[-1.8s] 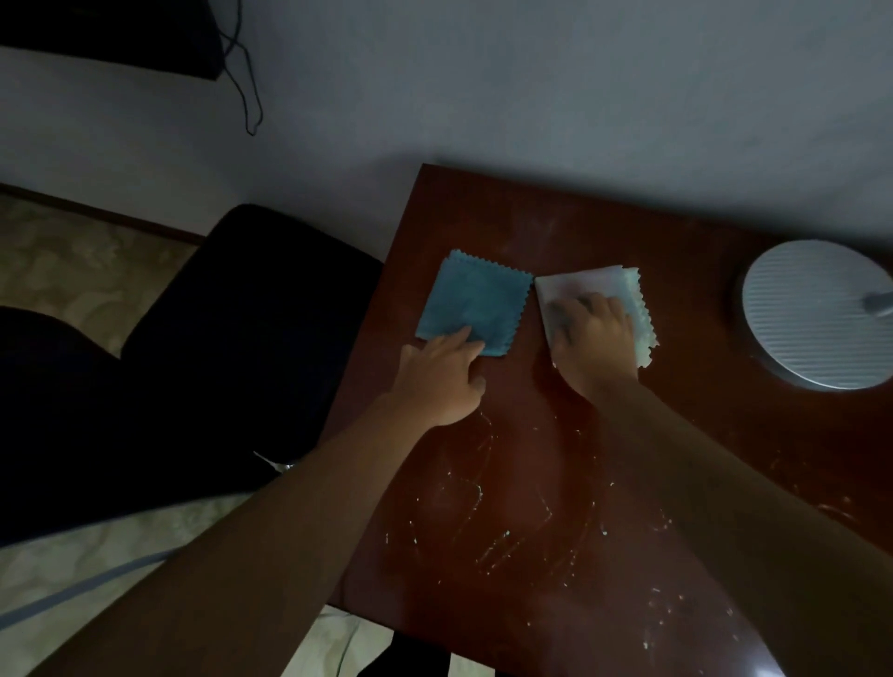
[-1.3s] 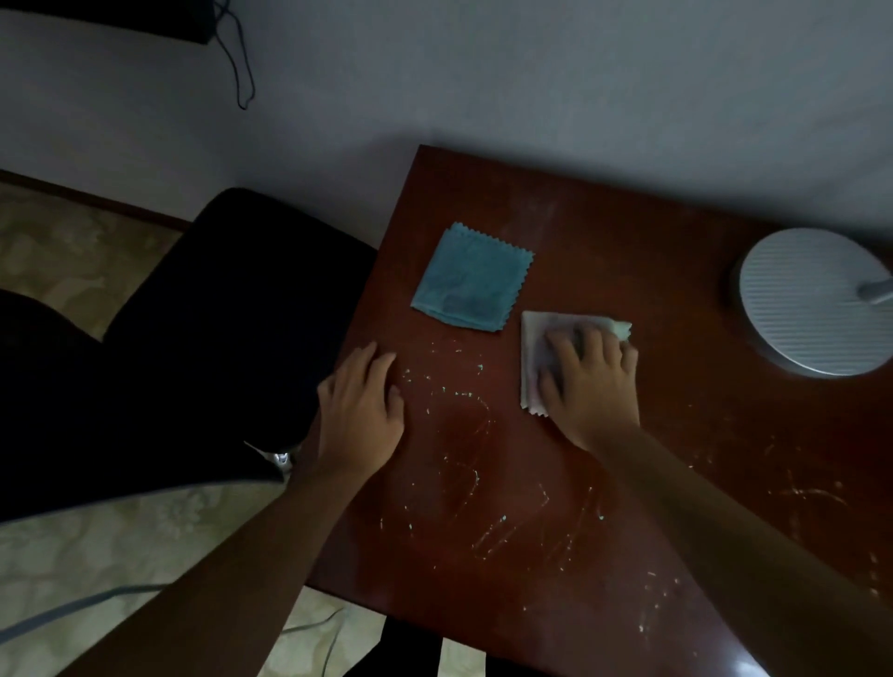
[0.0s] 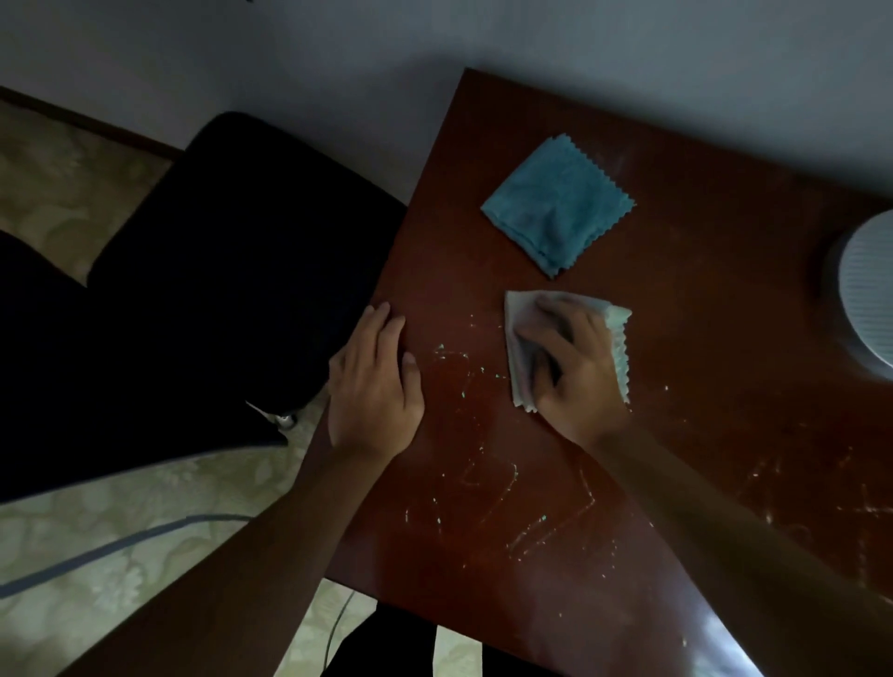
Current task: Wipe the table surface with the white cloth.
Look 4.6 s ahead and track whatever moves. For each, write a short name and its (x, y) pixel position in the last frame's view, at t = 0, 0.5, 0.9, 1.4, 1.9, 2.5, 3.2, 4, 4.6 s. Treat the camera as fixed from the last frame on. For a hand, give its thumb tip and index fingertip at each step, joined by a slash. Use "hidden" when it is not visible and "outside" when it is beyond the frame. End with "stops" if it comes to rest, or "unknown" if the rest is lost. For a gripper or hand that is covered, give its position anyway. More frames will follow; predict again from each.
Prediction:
white cloth with zigzag edges: (567, 350) (498, 377) (486, 363) (458, 428) (464, 441) (494, 385) (475, 452) (411, 415) (442, 448)
left hand: (407, 358)/(398, 325) (385, 378)/(364, 340) (372, 415)/(352, 376) (363, 414)/(347, 378) (352, 417)/(335, 380) (351, 414)/(332, 375) (354, 415)/(332, 379) (304, 451)/(313, 451) (320, 458)/(311, 421)
right hand: (547, 353)/(525, 328) (476, 386)/(447, 356) (454, 376)/(441, 333) (416, 441)/(410, 385) (418, 453)/(411, 397) (452, 397)/(441, 351) (433, 464)/(423, 411) (373, 438)/(353, 395) (403, 469)/(380, 431)

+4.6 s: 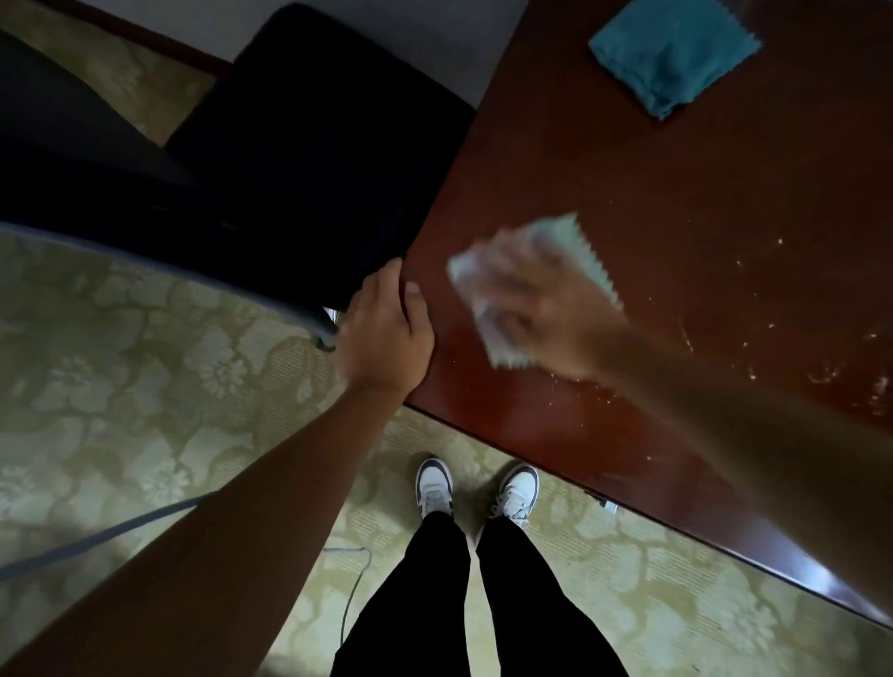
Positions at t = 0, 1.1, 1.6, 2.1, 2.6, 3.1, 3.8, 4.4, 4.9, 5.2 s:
white cloth with zigzag edges: (534, 288) (552, 256) (558, 263) (606, 302) (614, 289) (595, 236) (601, 273) (743, 247) (750, 244) (777, 234)
left hand: (410, 286)/(397, 260) (416, 287)/(412, 249) (426, 296)/(412, 249) (482, 294)/(479, 249) (511, 285)/(502, 249) (504, 280)/(494, 238) (506, 281)/(498, 245) (511, 285)/(499, 247) stops
right hand: (491, 308)/(467, 274) (497, 249)/(509, 203) (506, 257)/(516, 208) (556, 293)/(559, 245) (567, 286)/(565, 239) (548, 244)/(537, 207) (554, 282)/(540, 238) (703, 234)/(696, 187) (704, 232)/(704, 190) (738, 221)/(736, 173)

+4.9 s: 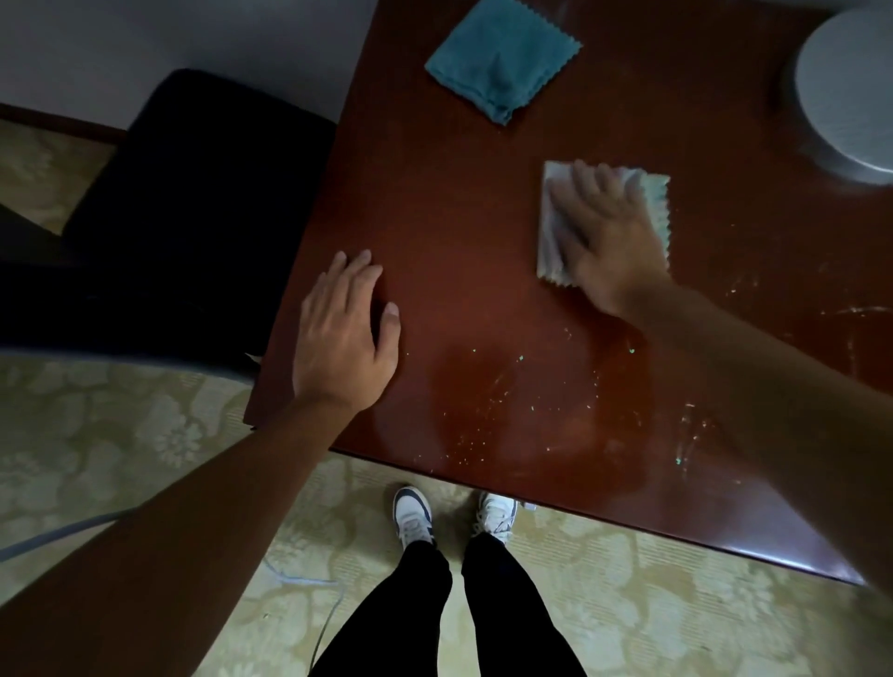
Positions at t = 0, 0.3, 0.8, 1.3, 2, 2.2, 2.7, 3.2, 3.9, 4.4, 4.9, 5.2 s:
white cloth with zigzag edges: (603, 226) (626, 213) (582, 256) (509, 334) (525, 281) (446, 371) (456, 418) (503, 397) (595, 334) (579, 367) (606, 300) (497, 406)
left hand: (388, 304)/(373, 270) (388, 303)/(373, 269) (386, 304)/(373, 269) (371, 310)/(374, 272) (359, 313)/(373, 271) (346, 311)/(365, 268) (374, 311)/(376, 273) (421, 338)/(431, 297) (450, 351)/(453, 307) (443, 350)/(452, 309) (443, 347)/(451, 311) (443, 332)/(450, 298)
right hand: (556, 222)/(556, 184) (588, 207)/(580, 164) (536, 253)/(537, 211) (463, 337)/(463, 285) (470, 274)/(485, 228) (395, 381)/(397, 324) (404, 433)/(402, 375) (457, 407)/(457, 350) (538, 327)/(560, 276) (523, 362)/(534, 313) (553, 283)/(567, 239) (447, 403)/(450, 352)

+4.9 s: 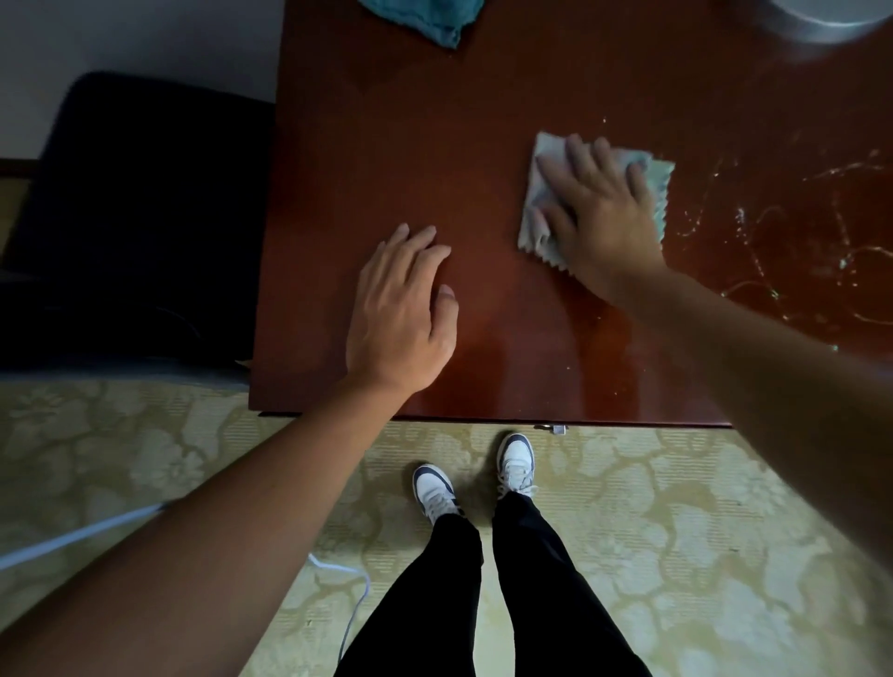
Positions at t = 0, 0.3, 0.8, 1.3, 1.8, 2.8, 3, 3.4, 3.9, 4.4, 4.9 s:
white cloth with zigzag edges: (594, 207) (507, 335) (438, 315) (458, 249) (484, 213) (604, 291) (611, 327) (622, 338) (612, 339) (662, 286) (710, 256)
left hand: (440, 287)/(439, 251) (439, 266)/(436, 235) (336, 283)/(337, 256) (347, 287)/(342, 259) (345, 285)/(341, 260) (503, 261)/(505, 239) (521, 253)/(515, 230) (531, 265)/(518, 232) (512, 250)/(497, 220) stops
right hand: (538, 199)/(542, 154) (457, 343)/(448, 292) (391, 341)/(375, 295) (402, 262)/(399, 216) (428, 210)/(431, 166) (558, 294)/(557, 241) (561, 338)/(544, 288) (575, 349)/(559, 297) (568, 347)/(554, 295) (612, 286)/(606, 237) (661, 241)/(666, 202)

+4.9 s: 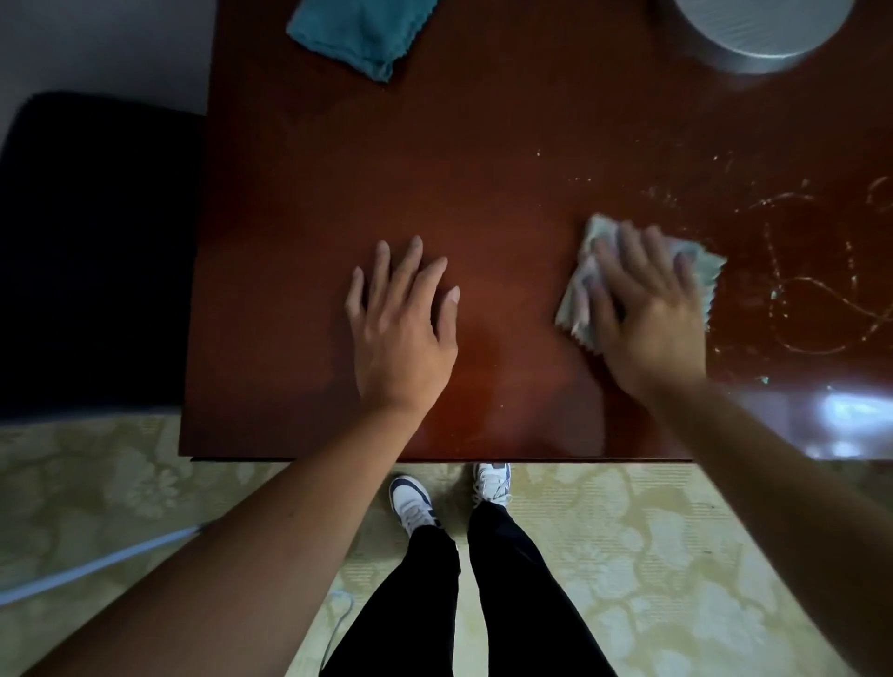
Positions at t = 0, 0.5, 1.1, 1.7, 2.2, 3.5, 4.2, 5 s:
white cloth with zigzag edges: (640, 293) (628, 265) (527, 425) (558, 325) (707, 230) (578, 202) (551, 93) (573, 224)
left hand: (448, 286)/(435, 261) (447, 288)/(435, 262) (445, 288)/(436, 260) (445, 289)/(435, 262) (502, 231)/(440, 177) (486, 222)/(445, 178) (466, 220)/(442, 180) (444, 268)/(434, 227)
right hand: (592, 279)/(599, 237) (579, 250)/(588, 213) (473, 434)/(462, 388) (509, 329)/(500, 287) (660, 215)/(675, 173) (540, 211)/(520, 178) (511, 93)/(499, 55) (544, 223)/(523, 188)

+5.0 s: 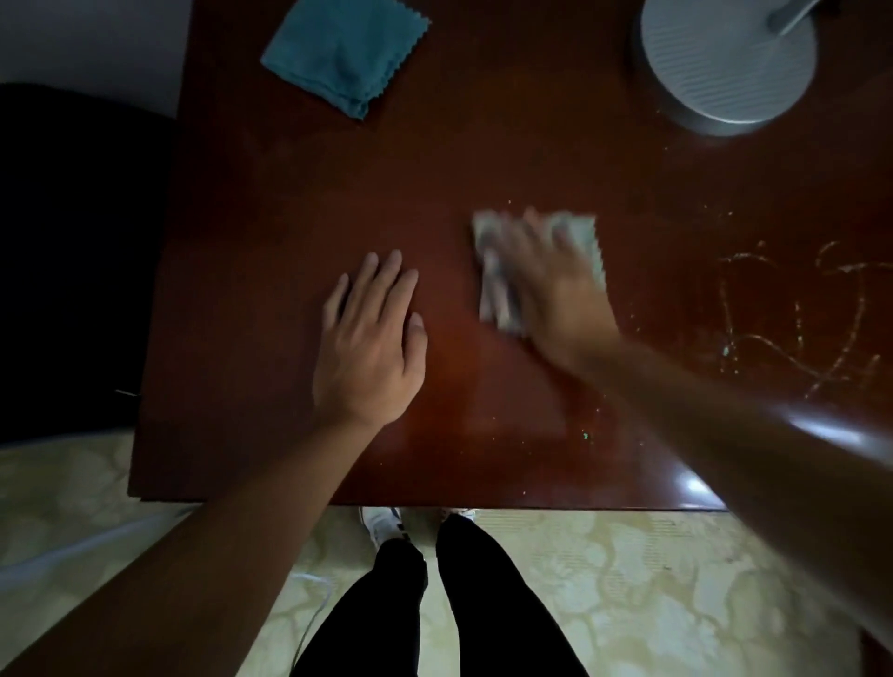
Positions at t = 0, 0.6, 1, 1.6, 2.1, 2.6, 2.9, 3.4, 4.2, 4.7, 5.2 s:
white cloth with zigzag edges: (540, 274) (555, 237) (533, 398) (578, 178) (582, 149) (549, 234) (563, 325) (527, 455) (402, 414) (577, 427) (607, 438)
left hand: (411, 312)/(403, 269) (416, 318)/(407, 271) (416, 316)/(407, 271) (418, 316)/(407, 273) (418, 314)/(406, 271) (419, 314)/(407, 271) (414, 310)/(406, 270) (414, 324)/(411, 276) (309, 327)/(311, 278) (314, 333)/(337, 294) (527, 384)/(550, 341)
right hand: (511, 273)/(494, 234) (520, 226)/(517, 190) (499, 401)/(481, 360) (538, 159)/(541, 128) (536, 126)/(541, 97) (513, 230)/(505, 195) (523, 323)/(513, 284) (485, 463)/(475, 415) (354, 407)/(357, 357) (536, 409)/(551, 363) (564, 422)/(573, 375)

